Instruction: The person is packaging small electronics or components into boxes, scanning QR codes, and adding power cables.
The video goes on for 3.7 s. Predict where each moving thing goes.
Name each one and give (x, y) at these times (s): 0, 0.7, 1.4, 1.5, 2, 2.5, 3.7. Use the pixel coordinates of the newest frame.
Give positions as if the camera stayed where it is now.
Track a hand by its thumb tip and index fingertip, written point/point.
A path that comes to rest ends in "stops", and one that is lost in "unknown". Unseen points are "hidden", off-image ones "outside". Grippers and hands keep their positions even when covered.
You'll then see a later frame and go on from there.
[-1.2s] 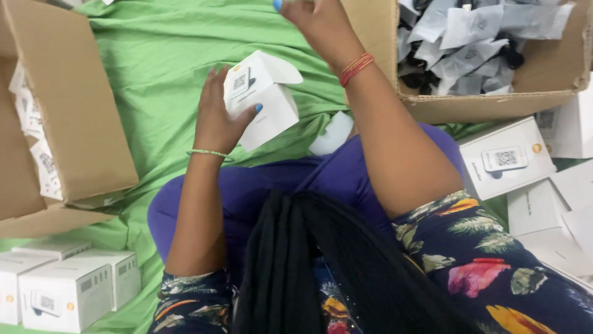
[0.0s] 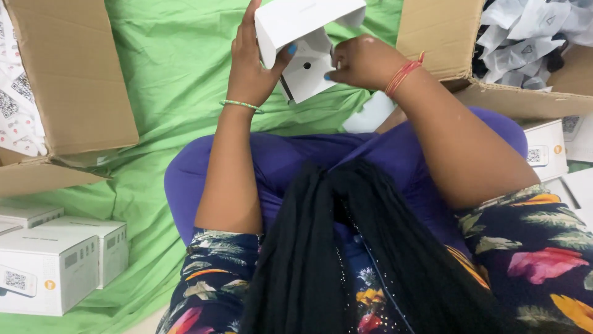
left hand: (295, 53)/outside (284, 35)/outside (278, 39)/outside (278, 39)/outside (279, 36)/outside (283, 33)/outside (279, 49)/outside
right hand: (333, 77)/(342, 70) (321, 92)/(289, 47) (326, 89)/(288, 36) (326, 88)/(285, 41) (323, 77)/(291, 37) (316, 72)/(283, 40) (365, 45)/(371, 30)

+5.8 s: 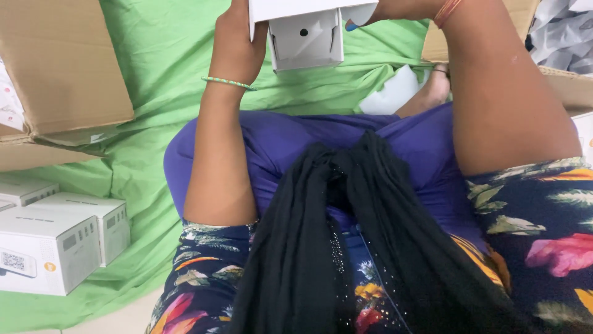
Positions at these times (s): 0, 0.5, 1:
white product box with QR code print: (306, 28) (308, 31) (314, 56)
left hand: (264, 16)/outside (273, 24)/(268, 13) (252, 77)/(264, 1)

